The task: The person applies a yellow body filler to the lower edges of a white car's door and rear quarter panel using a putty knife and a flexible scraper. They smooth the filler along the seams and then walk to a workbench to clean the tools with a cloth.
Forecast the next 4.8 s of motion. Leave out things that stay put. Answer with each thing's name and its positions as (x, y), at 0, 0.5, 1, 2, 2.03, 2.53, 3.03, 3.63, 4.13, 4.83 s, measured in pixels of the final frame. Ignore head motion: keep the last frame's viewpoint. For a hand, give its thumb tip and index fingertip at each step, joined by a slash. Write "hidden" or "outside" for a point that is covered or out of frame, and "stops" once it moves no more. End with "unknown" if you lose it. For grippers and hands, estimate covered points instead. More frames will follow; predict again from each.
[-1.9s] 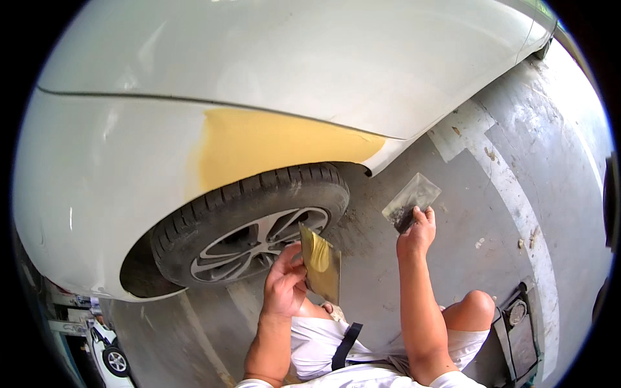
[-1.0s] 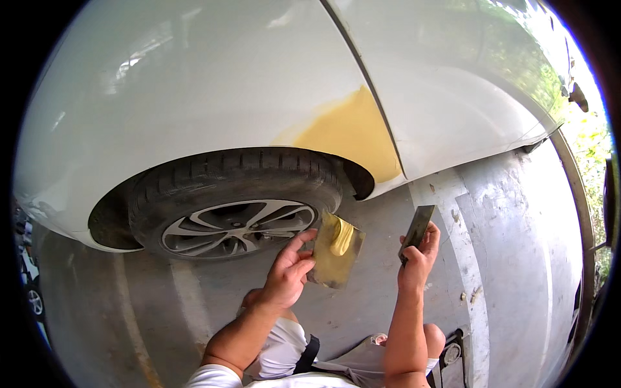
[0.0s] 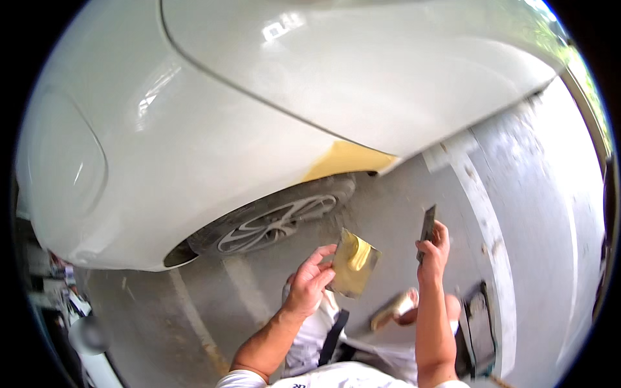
metal plate coated with yellow filler: (353, 264) outside hidden outside outside (87, 364) (59, 278) (60, 164) (84, 101) (141, 20)
dark gray flexible scraper: (427, 232) outside outside outside outside (192, 344) (96, 241) (94, 148) (105, 94) (156, 18)
left hand: (330, 268)/(335, 243) outside unknown
right hand: (423, 247)/(429, 225) outside outside outside outside (190, 345)/(194, 340) (95, 240)/(96, 234) (126, 202)/(131, 203) (104, 96)/(106, 93) (155, 20)/(157, 17)

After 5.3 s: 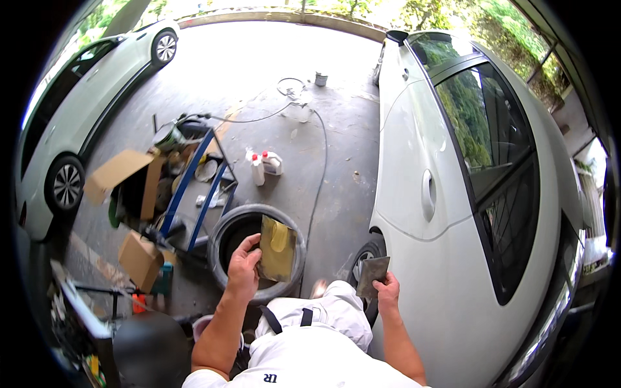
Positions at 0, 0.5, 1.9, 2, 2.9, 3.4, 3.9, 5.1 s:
metal plate coated with yellow filler: (277, 249) (307, 103) (347, 20) (355, 19) (383, 23) (375, 24) (380, 47) (380, 58)
dark gray flexible scraper: (373, 276) (379, 129) (376, 62) (376, 60) (379, 22) (369, 24) (365, 66) (378, 86)
left hand: (261, 251)/(264, 237) (299, 102)/(298, 98) (344, 18)/(344, 18) (352, 17)/(353, 17) (383, 22)/(385, 25) (376, 22)/(377, 24) (381, 45)/(384, 49) (377, 55)/(380, 58)
right hand: (373, 283)/(375, 273) (381, 134)/(380, 128) (378, 62)/(380, 63) (377, 60)/(379, 61) (377, 22)/(379, 22) (366, 25)/(369, 24) (363, 64)/(364, 66) (377, 84)/(377, 86)

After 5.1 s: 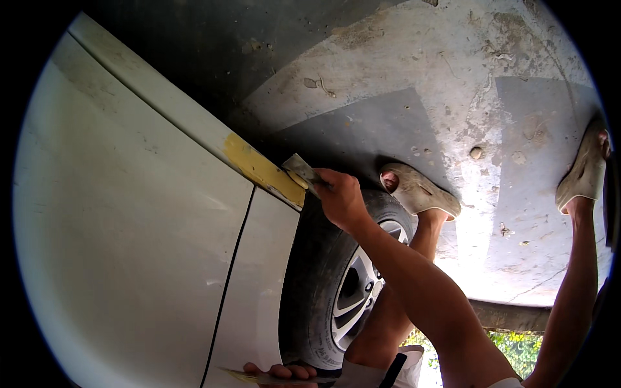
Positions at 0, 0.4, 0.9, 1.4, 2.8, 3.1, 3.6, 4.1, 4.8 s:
metal plate coated with yellow filler: (272, 379) (270, 381) (266, 380) (266, 379) (268, 299) (290, 267) (186, 315) (224, 335) (215, 338)
dark gray flexible scraper: (304, 175) (295, 184) (290, 208) (283, 163) (364, 115) (325, 198) (301, 187) (264, 137) (227, 179)
left hand: outside/(266, 386) (307, 367)/(283, 357) (303, 376)/(281, 370) (307, 375)/(282, 364) (255, 317)/(233, 286) (267, 288)/(260, 255) (203, 343)/(168, 320) (244, 347)/(213, 334) (243, 360)/(200, 339)
right hand: (321, 185)/(312, 171) (313, 200)/(306, 180) (320, 227)/(306, 207) (304, 177)/(293, 161) (372, 145)/(361, 123) (360, 232)/(325, 219) (318, 204)/(307, 191) (283, 149)/(272, 135) (260, 201)/(243, 175)

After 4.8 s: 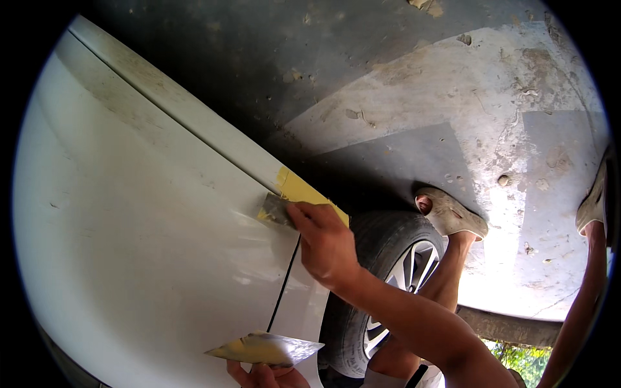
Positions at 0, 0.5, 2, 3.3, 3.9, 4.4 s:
metal plate coated with yellow filler: (265, 349) (265, 348) (263, 348) (421, 208) (420, 270) (413, 277)
dark gray flexible scraper: (279, 211) (287, 171) (305, 216) (424, 133) (354, 228) (353, 229)
left hand: (289, 367)/(252, 350) (288, 366)/(252, 347) (285, 370)/(246, 347) (417, 227)/(410, 217) (416, 275)/(405, 270) (408, 284)/(397, 275)
right hand: (310, 231)/(295, 209) (313, 189)/(298, 171) (324, 239)/(318, 216) (449, 131)/(431, 124) (365, 231)/(363, 233) (360, 231)/(357, 233)

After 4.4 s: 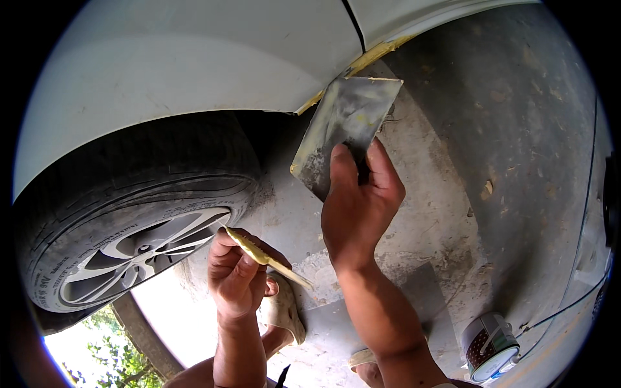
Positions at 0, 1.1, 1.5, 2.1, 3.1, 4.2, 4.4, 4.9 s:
metal plate coated with yellow filler: (268, 258) (271, 241) (242, 295) (230, 302) (403, 233) (355, 236) (326, 249) (335, 223)
dark gray flexible scraper: (343, 134) (323, 188) (222, 263) (208, 270) (474, 163) (417, 218) (400, 198) (443, 140)
left hand: (250, 257)/(243, 230) (258, 245)/(253, 221) (229, 304)/(223, 268) (209, 304)/(209, 270) (371, 241)/(382, 223) (335, 238)/(339, 227) (310, 245)/(311, 230) (311, 225)/(317, 212)
right hand: (344, 146)/(337, 141) (334, 218)/(331, 212) (306, 150)/(326, 106) (274, 180)/(292, 122) (486, 185)/(486, 170) (429, 216)/(423, 212) (421, 197)/(419, 189) (461, 148)/(462, 138)

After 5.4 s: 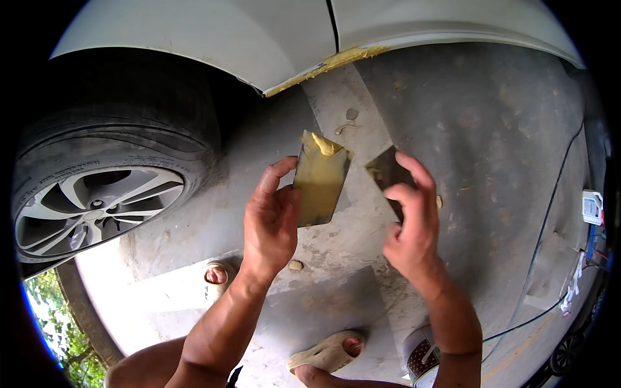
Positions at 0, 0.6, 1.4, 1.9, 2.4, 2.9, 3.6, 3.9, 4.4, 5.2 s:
metal plate coated with yellow filler: (319, 179) (313, 177) (293, 196) (287, 195) stops
dark gray flexible scraper: (392, 178) (359, 181) (365, 79) (356, 74) (358, 80) (360, 74) (353, 85) (346, 81) (355, 79) (382, 72)
left hand: (296, 194)/(294, 163) (282, 193)/(294, 163) (267, 207)/(264, 182) (263, 204)/(259, 180) stops
right hand: (401, 210)/(392, 188) (375, 211)/(353, 188) (388, 117)/(357, 83) (371, 108)/(351, 82) (374, 115)/(352, 89) (373, 108)/(353, 80) (352, 104)/(343, 92) (342, 101)/(332, 89) (354, 98)/(346, 85) (386, 100)/(374, 76)

